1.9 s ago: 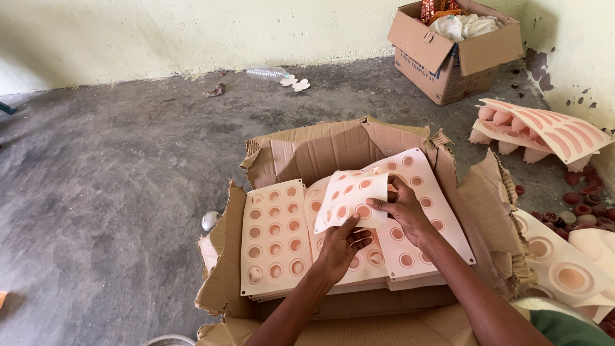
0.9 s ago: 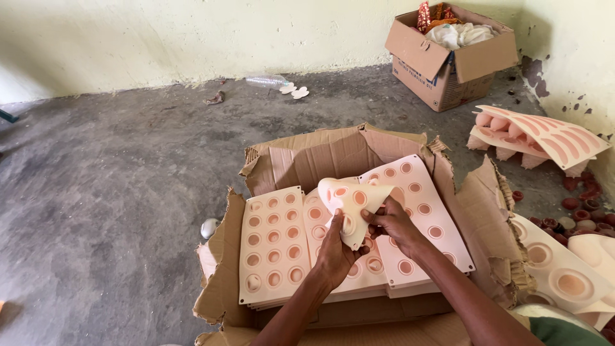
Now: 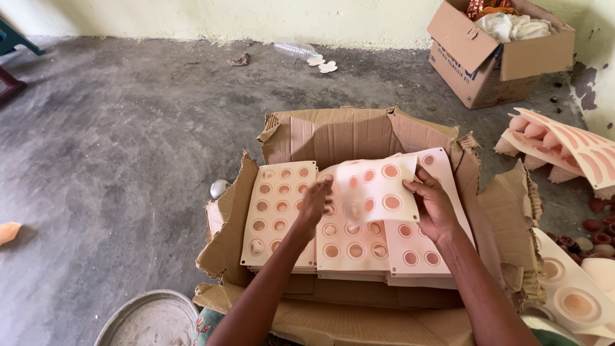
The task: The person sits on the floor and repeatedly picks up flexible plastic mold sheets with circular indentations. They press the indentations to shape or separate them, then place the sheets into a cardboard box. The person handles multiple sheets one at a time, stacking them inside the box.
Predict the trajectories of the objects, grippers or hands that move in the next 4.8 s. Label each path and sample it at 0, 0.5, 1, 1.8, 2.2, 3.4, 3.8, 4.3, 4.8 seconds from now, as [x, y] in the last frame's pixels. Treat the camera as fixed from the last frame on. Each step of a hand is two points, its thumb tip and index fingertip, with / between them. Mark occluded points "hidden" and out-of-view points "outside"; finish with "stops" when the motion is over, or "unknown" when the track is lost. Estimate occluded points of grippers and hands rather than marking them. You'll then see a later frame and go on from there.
pink silicone mold sheet with shallow round cavities: [373, 190] [332, 157] [302, 199] [291, 217] [288, 220] [285, 216] stops
left hand: [331, 175]/[336, 184] [325, 154]/[328, 149] [287, 192]/[285, 182] [268, 219]/[257, 203] [277, 174]/[260, 164] [322, 194]/[317, 180] [321, 186]/[308, 161] [317, 198]/[304, 180] [321, 207]/[302, 182]
right hand: [406, 182]/[400, 164] [413, 175]/[398, 173] [414, 173]/[401, 171] [409, 178]/[397, 180] [405, 179]/[393, 181] [399, 186]/[386, 190] [398, 185]/[384, 189] [395, 185]/[382, 189] [418, 175]/[405, 177]

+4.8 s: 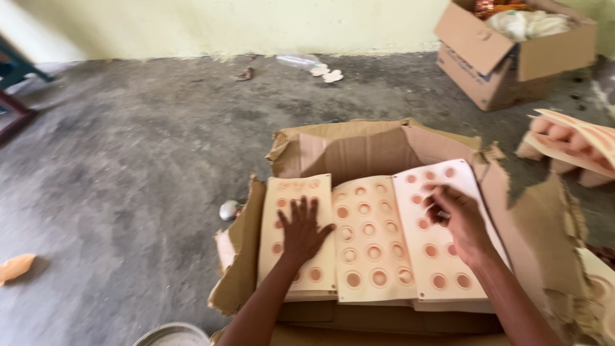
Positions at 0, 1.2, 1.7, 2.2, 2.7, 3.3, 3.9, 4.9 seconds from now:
pink silicone mold sheet with shallow round cavities: [298, 234] [281, 210] stops
pink silicone mold sheet with crescent cavities: [584, 130] [584, 130] [584, 130] [584, 130] [584, 130] [584, 130] outside outside
left hand: [333, 225]/[311, 199] [385, 272]/[382, 232] [427, 240]/[425, 216] [431, 246]/[432, 230] [442, 255]/[441, 243] [434, 262]/[436, 252] stops
right hand: [439, 191]/[424, 193] [424, 246]/[407, 222] [417, 220]/[416, 203] [489, 263]/[491, 244] [609, 230]/[605, 235] [598, 192]/[610, 185] outside outside

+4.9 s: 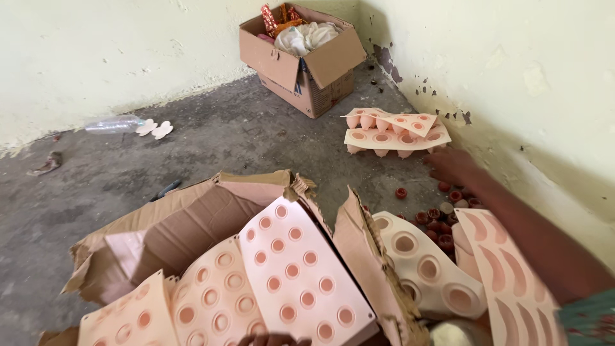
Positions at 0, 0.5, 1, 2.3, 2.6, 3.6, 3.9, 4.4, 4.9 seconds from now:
pink silicone mold sheet with small cone cavities: [391, 121] [386, 118] [384, 136] outside outside outside outside outside outside
pink silicone mold sheet with large cone cavities: [396, 140] [396, 140] [375, 161] [413, 238] stops
right hand: [434, 174]/[427, 163] [415, 149]/[409, 138] [411, 166]/[409, 166] outside/[122, 271] [215, 302]/[212, 276] [216, 314]/[224, 262] [215, 318]/[219, 286] [212, 324]/[213, 290] [216, 321]/[216, 290]

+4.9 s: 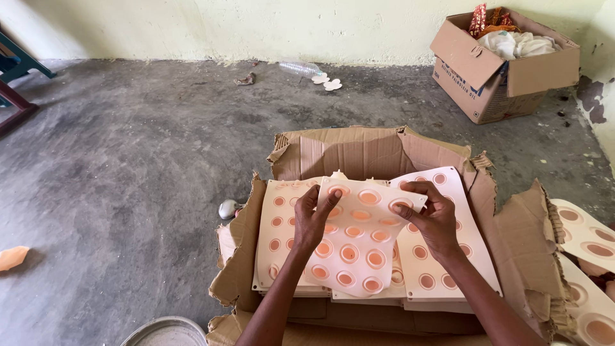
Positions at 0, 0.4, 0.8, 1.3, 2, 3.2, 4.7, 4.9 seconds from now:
pink silicone mold sheet with small cone cavities: [357, 231] [362, 230] [360, 231] [366, 232] [350, 228] [332, 207] [365, 219] [349, 242]
left hand: [340, 192]/[331, 206] [339, 197]/[335, 199] [338, 197]/[336, 194] [353, 215]/[329, 178] [333, 197]/[321, 185] [292, 185]/[291, 182] [316, 213]/[297, 182] [300, 234]/[290, 205]
right hand: [395, 209]/[402, 189] [396, 209]/[407, 180] [395, 209]/[404, 183] [390, 215]/[396, 193] [379, 231]/[385, 187] [393, 213]/[395, 195] [409, 203]/[416, 176] [396, 217]/[394, 191]

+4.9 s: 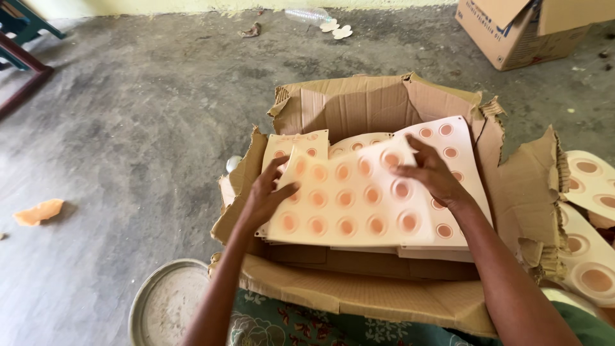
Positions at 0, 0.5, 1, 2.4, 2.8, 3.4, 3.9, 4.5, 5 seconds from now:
pink silicone mold sheet with small cone cavities: [346, 195] [326, 264] [327, 267] [336, 265] [334, 265] [334, 263] stops
left hand: [297, 188]/[288, 160] [274, 244]/[278, 244] [290, 248]/[287, 249] [319, 275]/[326, 273] [320, 279]/[332, 267] [306, 263]/[323, 250] [303, 270]/[315, 254] [309, 267]/[317, 256] [294, 264]/[296, 253]
right hand: [393, 170]/[393, 144] [377, 268]/[361, 260] [371, 270]/[362, 268] [360, 255]/[365, 257] [365, 258]/[371, 259] [376, 286]/[375, 280] [364, 275]/[360, 275] [357, 284]/[347, 280] [364, 282]/[363, 286]

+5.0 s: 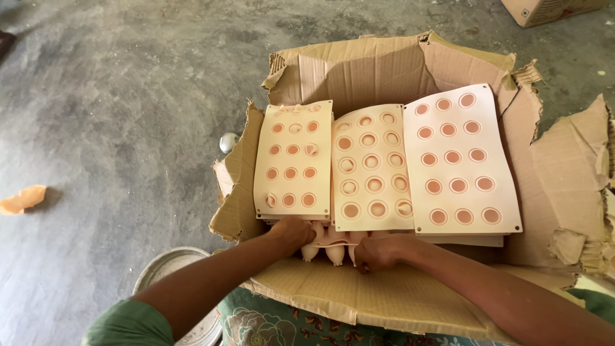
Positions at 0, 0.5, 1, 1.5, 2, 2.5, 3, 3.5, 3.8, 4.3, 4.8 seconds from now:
pink silicone mold sheet with small cone cavities: [335, 244] [333, 243] [334, 245] [336, 247] [316, 247] [330, 249] [330, 249] [330, 249] [330, 249] [327, 247] [300, 253]
left hand: [294, 250]/[296, 237] [293, 251]/[290, 240] [310, 249]/[313, 235] [311, 258]/[314, 243] [319, 270]/[323, 253] [350, 273]/[355, 256] [360, 272]/[365, 256] [362, 278]/[368, 261] [383, 288]/[389, 269] [387, 283]/[386, 264] [399, 259]/[403, 238]
right hand: [370, 269]/[369, 273] [375, 276]/[374, 277] [373, 276]/[370, 276] [367, 280]/[360, 279] [370, 275]/[365, 271] [537, 137]/[522, 127] outside outside outside [608, 195]/outside outside

